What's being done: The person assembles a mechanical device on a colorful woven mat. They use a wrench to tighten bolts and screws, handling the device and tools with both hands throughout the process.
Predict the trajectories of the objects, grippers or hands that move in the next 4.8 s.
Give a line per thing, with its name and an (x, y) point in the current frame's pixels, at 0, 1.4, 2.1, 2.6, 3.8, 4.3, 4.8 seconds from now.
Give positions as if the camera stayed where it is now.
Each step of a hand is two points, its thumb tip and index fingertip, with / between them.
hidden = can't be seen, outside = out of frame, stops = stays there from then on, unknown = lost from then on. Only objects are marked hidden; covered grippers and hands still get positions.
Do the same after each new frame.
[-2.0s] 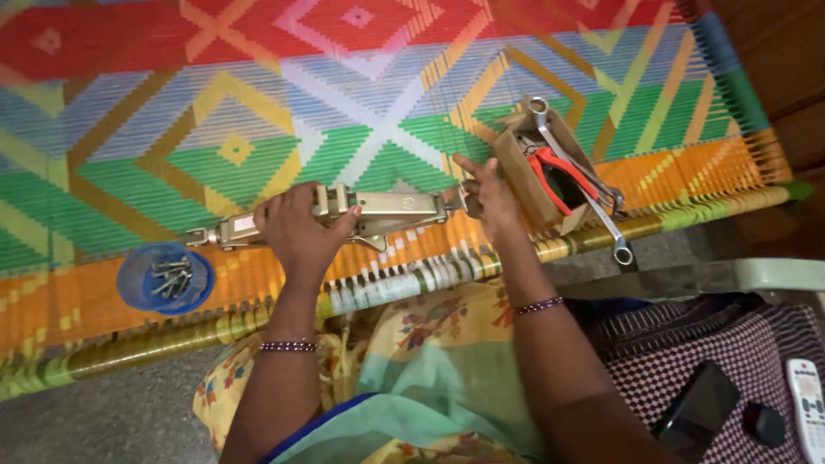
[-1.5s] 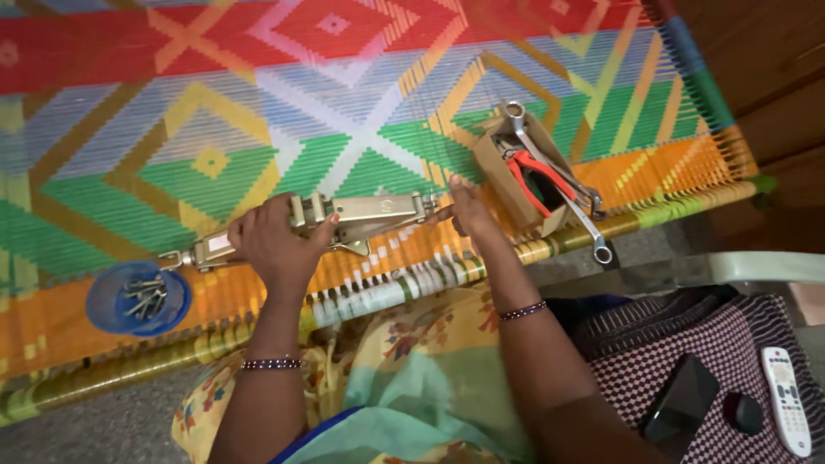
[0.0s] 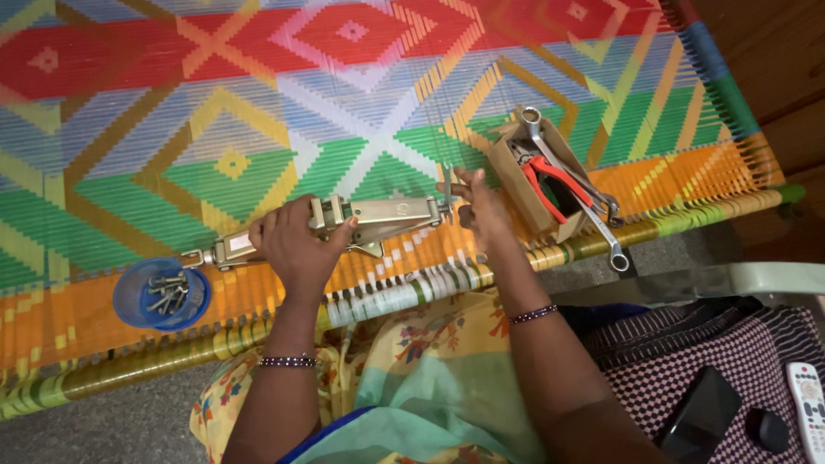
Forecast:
small open-ended wrench: (447, 187) (449, 189) (475, 190) (475, 196) (449, 216) (451, 218) (462, 213)
right hand: (483, 169)/(458, 174) (463, 178)/(454, 172) (465, 196)/(463, 194) (467, 217)/(467, 214) (439, 227)/(448, 222) (445, 234)/(452, 231) (457, 222)/(457, 210)

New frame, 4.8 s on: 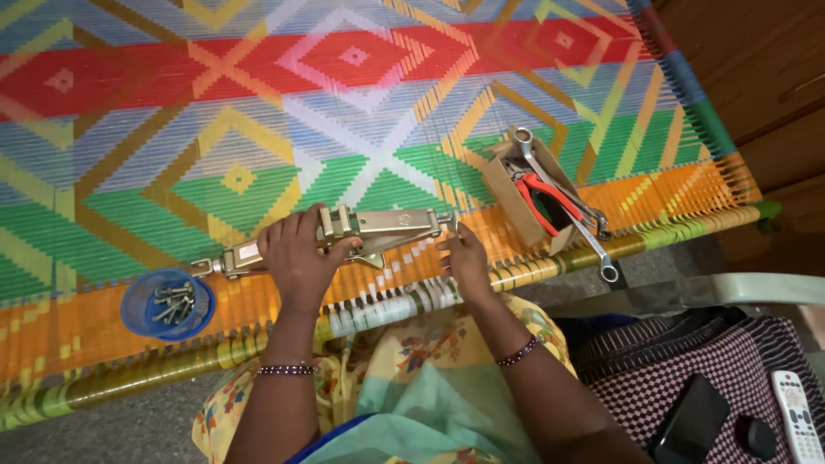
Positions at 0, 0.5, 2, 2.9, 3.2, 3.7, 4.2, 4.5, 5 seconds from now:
small open-ended wrench: (455, 227) (454, 220) (456, 201) (498, 198) (469, 213) stops
left hand: (361, 239)/(317, 208) (361, 241)/(320, 208) (359, 238)/(317, 210) (339, 251)/(311, 206) (323, 253)/(302, 209) (320, 250)/(305, 213) stops
right hand: (451, 235)/(450, 223) (450, 230)/(448, 220) (446, 206)/(451, 184) (492, 191)/(496, 185) (473, 200)/(483, 197) (473, 203)/(474, 199) (471, 206)/(476, 206) stops

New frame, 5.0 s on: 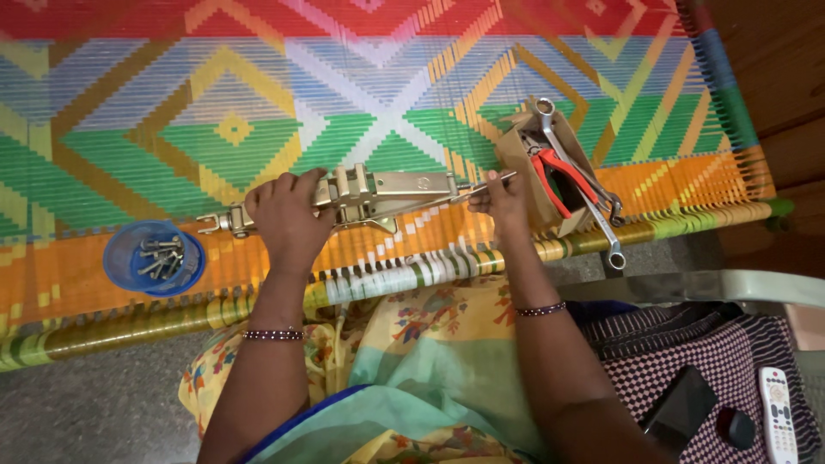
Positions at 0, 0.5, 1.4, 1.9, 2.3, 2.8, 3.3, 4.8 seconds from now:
small open-ended wrench: (487, 184) (491, 186) (469, 184) (471, 184) (467, 183) (463, 182) (443, 191) (405, 213)
right hand: (492, 173)/(494, 178) (495, 174)/(494, 180) (460, 179)/(472, 182) (461, 184)/(469, 180) (457, 182)/(463, 165) (448, 185)/(456, 176) (425, 206)/(417, 196) (407, 231)/(397, 214)

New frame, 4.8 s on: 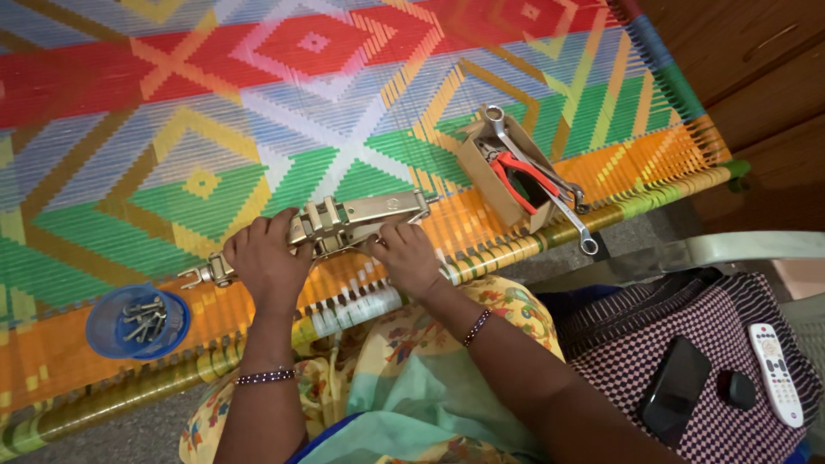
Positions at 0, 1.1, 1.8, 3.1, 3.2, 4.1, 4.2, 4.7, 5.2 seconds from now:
small open-ended wrench: (379, 240) (374, 237) (406, 222) (457, 193) (459, 194) (443, 198) stops
right hand: (384, 256)/(372, 241) (386, 254)/(374, 241) (404, 229)/(393, 220) (460, 183)/(468, 169) (464, 180)/(471, 175) (437, 196)/(444, 195) (432, 198)/(439, 198) (429, 198)/(437, 200) (433, 196)/(440, 194)

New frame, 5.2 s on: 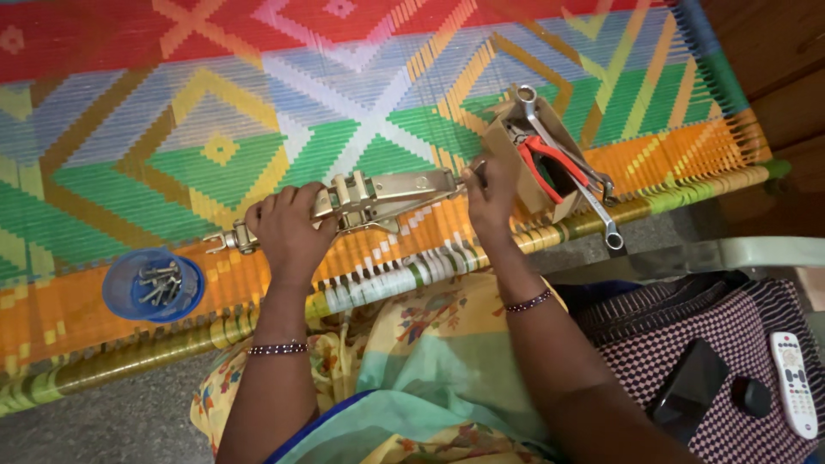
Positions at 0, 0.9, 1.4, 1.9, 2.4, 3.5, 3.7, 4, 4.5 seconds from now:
metal scissor jack: (347, 202) (349, 211) (345, 210) (344, 210) (345, 208) (347, 208) (353, 206) (340, 190) (353, 181)
small open-ended wrench: (472, 171) (479, 165) (475, 168) (475, 169) (474, 168) (486, 162) (496, 161) (475, 165) (437, 187)
left hand: (332, 218)/(322, 191) (328, 227)/(323, 194) (325, 224)/(321, 193) (329, 224)/(319, 191) (329, 223)/(320, 191) (339, 222)/(315, 180) (343, 211)/(306, 180) (352, 213)/(315, 215) (357, 219)/(341, 223)
right hand: (464, 171)/(471, 170) (485, 151)/(488, 158) (475, 158)/(483, 162) (474, 160)/(485, 163) (475, 161)/(483, 163) (494, 149)/(519, 137) (498, 154)/(515, 136) (477, 152)/(494, 135) (439, 173)/(443, 174)

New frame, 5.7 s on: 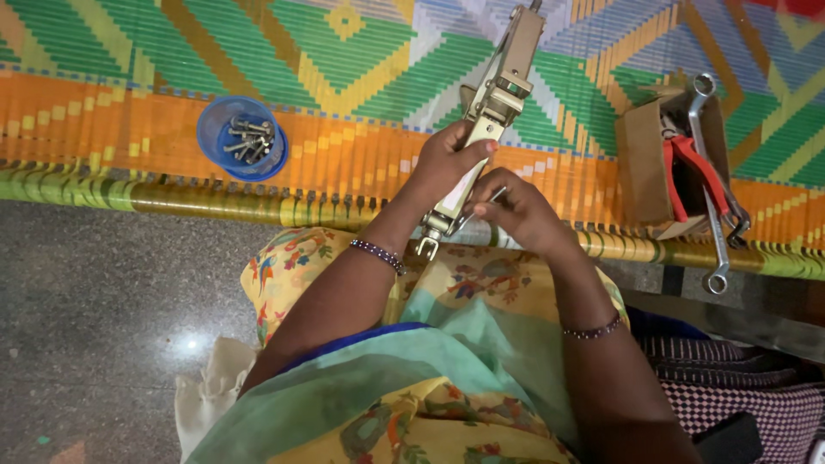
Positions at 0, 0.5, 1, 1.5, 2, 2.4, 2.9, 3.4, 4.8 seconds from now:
small open-ended wrench: (478, 210) (535, 192) (500, 269) (485, 278) (489, 280) (489, 282) (538, 228) (515, 212) (490, 210)
right hand: (477, 206)/(483, 199) (537, 177)/(546, 171) (477, 241)/(467, 253) (457, 250)/(460, 264) (458, 251)/(458, 262) (461, 251)/(459, 265) (545, 206)/(544, 197) (523, 194)/(533, 185) (479, 228)/(490, 202)

